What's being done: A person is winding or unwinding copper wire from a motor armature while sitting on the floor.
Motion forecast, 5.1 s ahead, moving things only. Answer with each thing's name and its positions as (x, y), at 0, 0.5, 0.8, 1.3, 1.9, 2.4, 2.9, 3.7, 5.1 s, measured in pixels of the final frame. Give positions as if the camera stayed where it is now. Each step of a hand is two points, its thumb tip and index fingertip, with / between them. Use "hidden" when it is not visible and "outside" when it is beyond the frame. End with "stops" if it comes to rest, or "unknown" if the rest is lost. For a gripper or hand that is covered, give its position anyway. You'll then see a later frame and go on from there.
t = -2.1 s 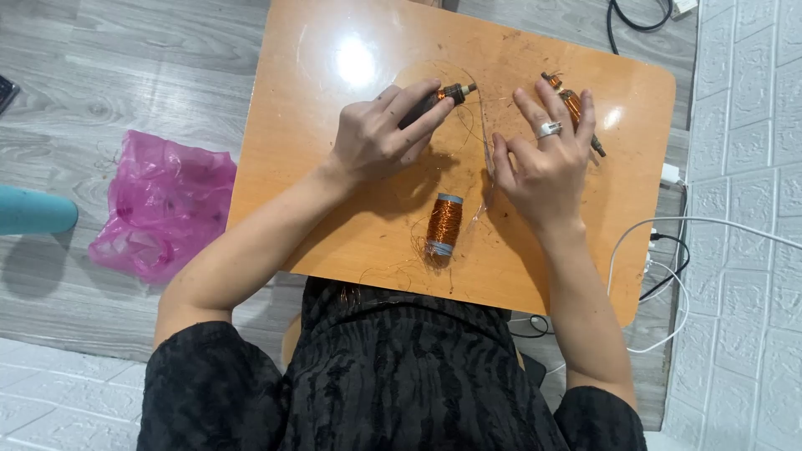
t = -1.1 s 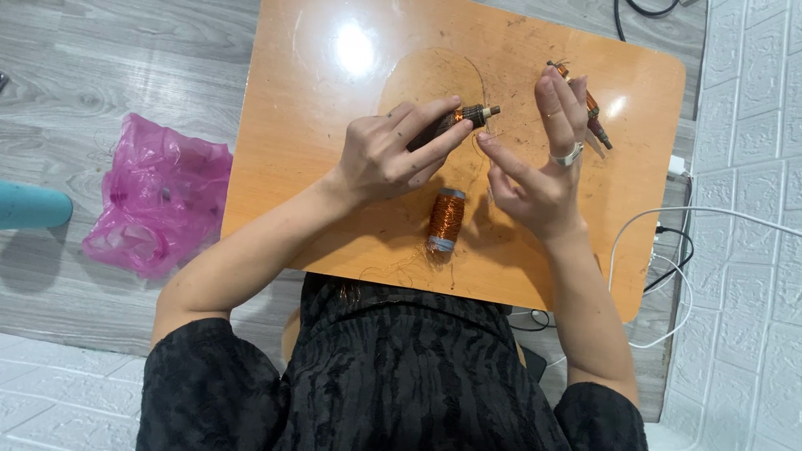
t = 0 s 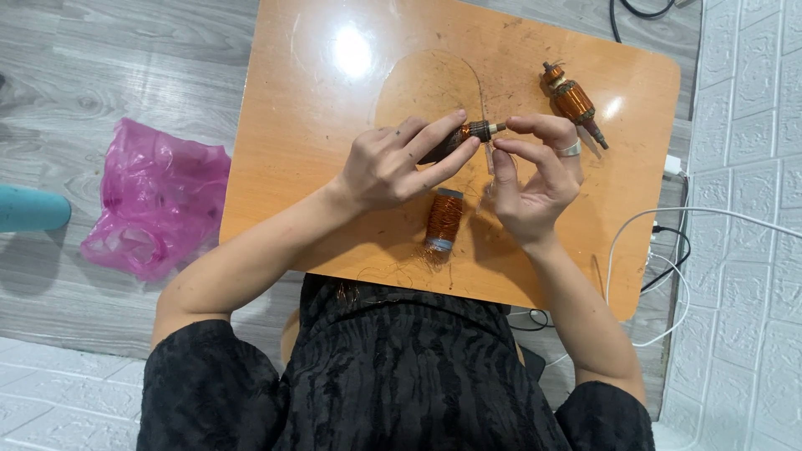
right hand: (495, 144)/(496, 141) (482, 150)/(498, 140) (498, 147)/(501, 142) (491, 150)/(494, 144) (492, 153)/(495, 149) (509, 156)/(507, 136) (498, 153)/(508, 139) (488, 151)/(491, 155) (472, 160)/(484, 158)

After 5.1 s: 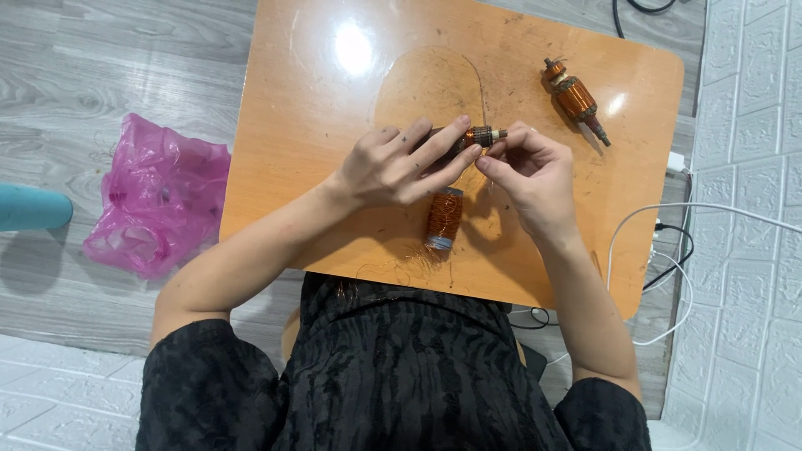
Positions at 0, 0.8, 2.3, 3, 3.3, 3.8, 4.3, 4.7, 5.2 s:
left hand: (453, 152)/(465, 146) (457, 151)/(467, 145) (468, 149)/(465, 99) (457, 134)/(471, 131) (468, 145)/(473, 135) (467, 148)/(460, 125) (465, 148)/(469, 108) (461, 147)/(475, 103) (463, 154)/(480, 123)
right hand: (475, 158)/(486, 156) (485, 139)/(488, 150) (489, 148)/(478, 156) (488, 147)/(489, 158) (461, 165)/(479, 158) (477, 151)/(474, 147) (486, 154)/(484, 149) (485, 157)/(485, 150) (471, 158)/(477, 154)

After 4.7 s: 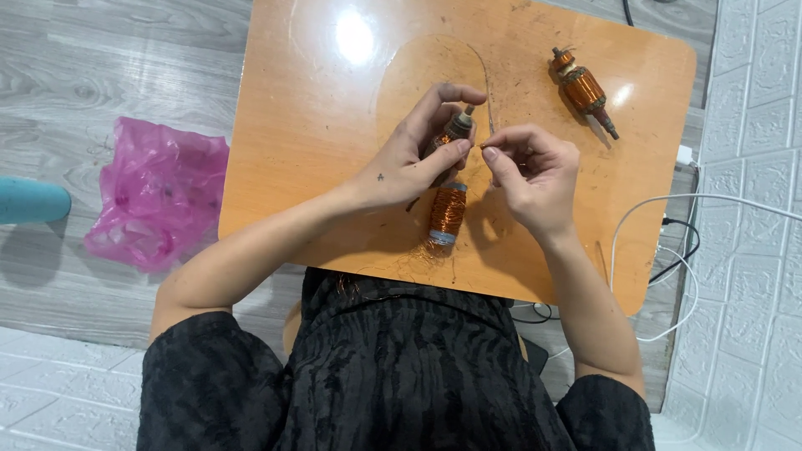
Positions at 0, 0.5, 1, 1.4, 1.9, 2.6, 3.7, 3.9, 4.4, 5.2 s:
dark motor armature with copper windings: (446, 150) (444, 145) (444, 153) (429, 186) (450, 157) (428, 140) (414, 107) (415, 101) (409, 97) (424, 117)
left hand: (462, 139)/(477, 93) (465, 146)/(483, 114) (463, 158)/(481, 129) (456, 171)/(476, 148) (472, 163)/(493, 131) (451, 117)/(462, 83) (441, 97)/(439, 54) (444, 104)/(445, 64) (439, 96)/(442, 62) (451, 116)/(458, 86)
right hand: (488, 149)/(488, 142) (473, 151)/(479, 146) (473, 162)/(478, 166) (474, 182)/(474, 189) (468, 172)/(485, 173) (503, 161)/(524, 156) (500, 127)/(504, 119) (510, 139)/(511, 104) (501, 136)/(547, 114) (468, 160)/(533, 69)

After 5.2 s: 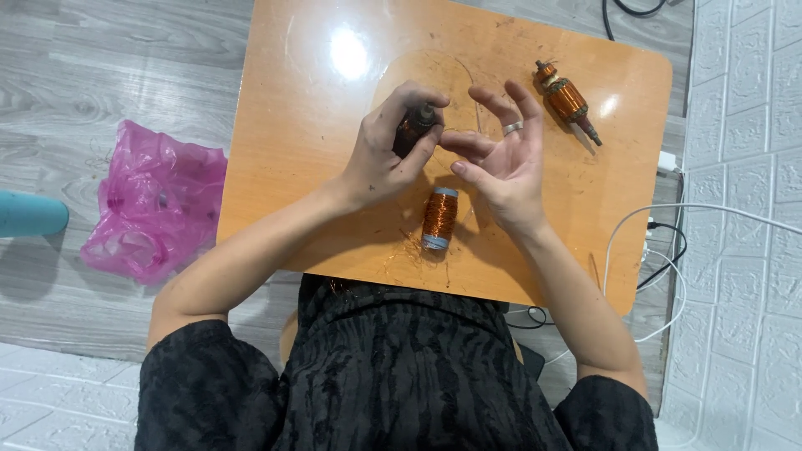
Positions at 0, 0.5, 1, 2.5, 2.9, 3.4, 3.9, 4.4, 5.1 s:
dark motor armature with copper windings: (414, 129) (418, 132) (423, 138) (255, 7) outside outside (250, 1) (428, 96) (422, 107)
left hand: (438, 128)/(443, 99) (439, 133)/(449, 102) (446, 141)/(456, 114) outside outside outside outside (451, 107)/(460, 68) (436, 127)/(449, 79)
right hand: (456, 169)/(512, 84) (460, 165)/(524, 79) (454, 161)/(517, 80) (572, 116)/(563, 97) (495, 119)/(492, 116) (510, 122)/(502, 130) (511, 108)/(518, 79) (448, 119)/(456, 84) (451, 118)/(459, 87)

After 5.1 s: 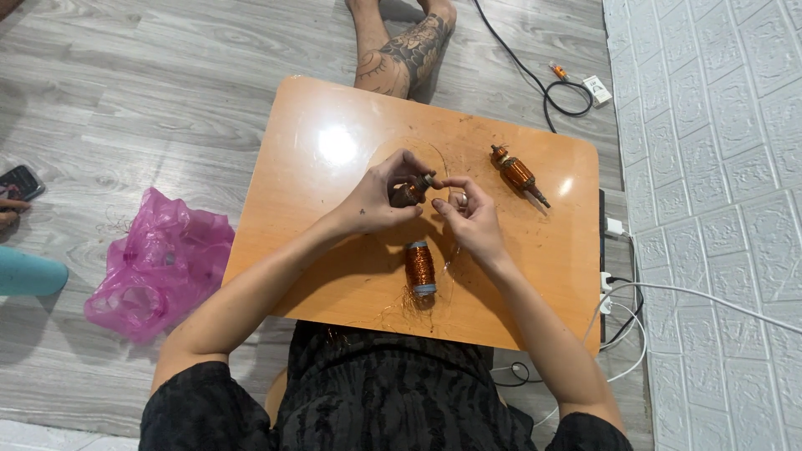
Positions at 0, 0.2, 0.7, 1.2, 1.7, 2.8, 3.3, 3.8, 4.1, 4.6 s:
dark motor armature with copper windings: (409, 192) (414, 208) (413, 219) (414, 214) (413, 182) (416, 194) (421, 181) (423, 185) (431, 200) (428, 188)
left hand: (420, 207)/(428, 171) (419, 220)/(431, 200) (414, 235)/(428, 217) (419, 231)/(424, 213) (421, 191)/(413, 169) (421, 199)/(437, 183) (425, 190)/(428, 160) (434, 195)/(427, 167) (438, 205)/(441, 181) (429, 195)/(438, 171)
right hand: (431, 201)/(436, 179) (441, 205)/(438, 179) (439, 199)/(440, 201) (437, 195)/(439, 198) (437, 195)/(434, 197) (449, 193)/(448, 194) (440, 195)/(439, 198) (444, 198)/(440, 196) (462, 184)/(456, 180) (448, 193)/(449, 195)

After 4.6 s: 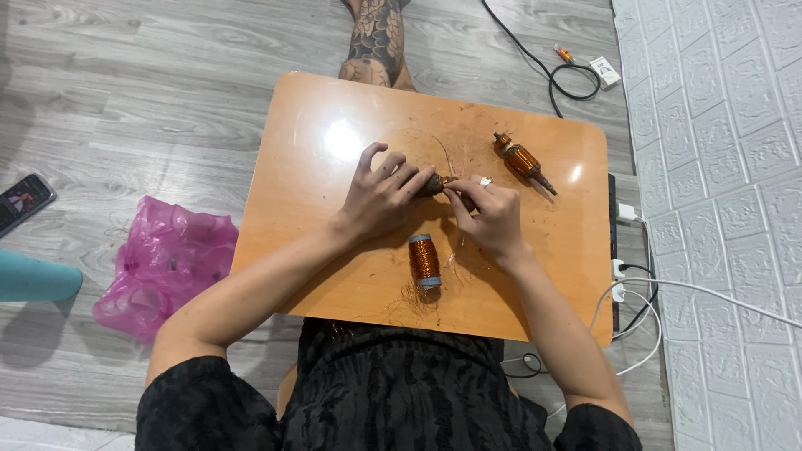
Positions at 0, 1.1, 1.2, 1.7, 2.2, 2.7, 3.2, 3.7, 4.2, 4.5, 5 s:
left hand: (428, 191)/(435, 166) (433, 192)/(426, 168) (434, 196)/(430, 171) (426, 187)/(440, 179) (422, 184)/(426, 160) (428, 183)/(420, 161) (437, 191)/(441, 177) (411, 180)/(435, 164) (414, 189)/(428, 155) (427, 178)/(427, 152) (437, 187)/(440, 172)
right hand: (446, 188)/(447, 189) (446, 190)/(442, 192) (452, 190)/(445, 185) (452, 178)/(452, 182) (442, 185)/(441, 187) (443, 186)/(441, 188) (463, 173)/(460, 171) (455, 176)/(451, 174) (442, 188)/(435, 183) (438, 189)/(432, 187) (454, 175)/(451, 172)

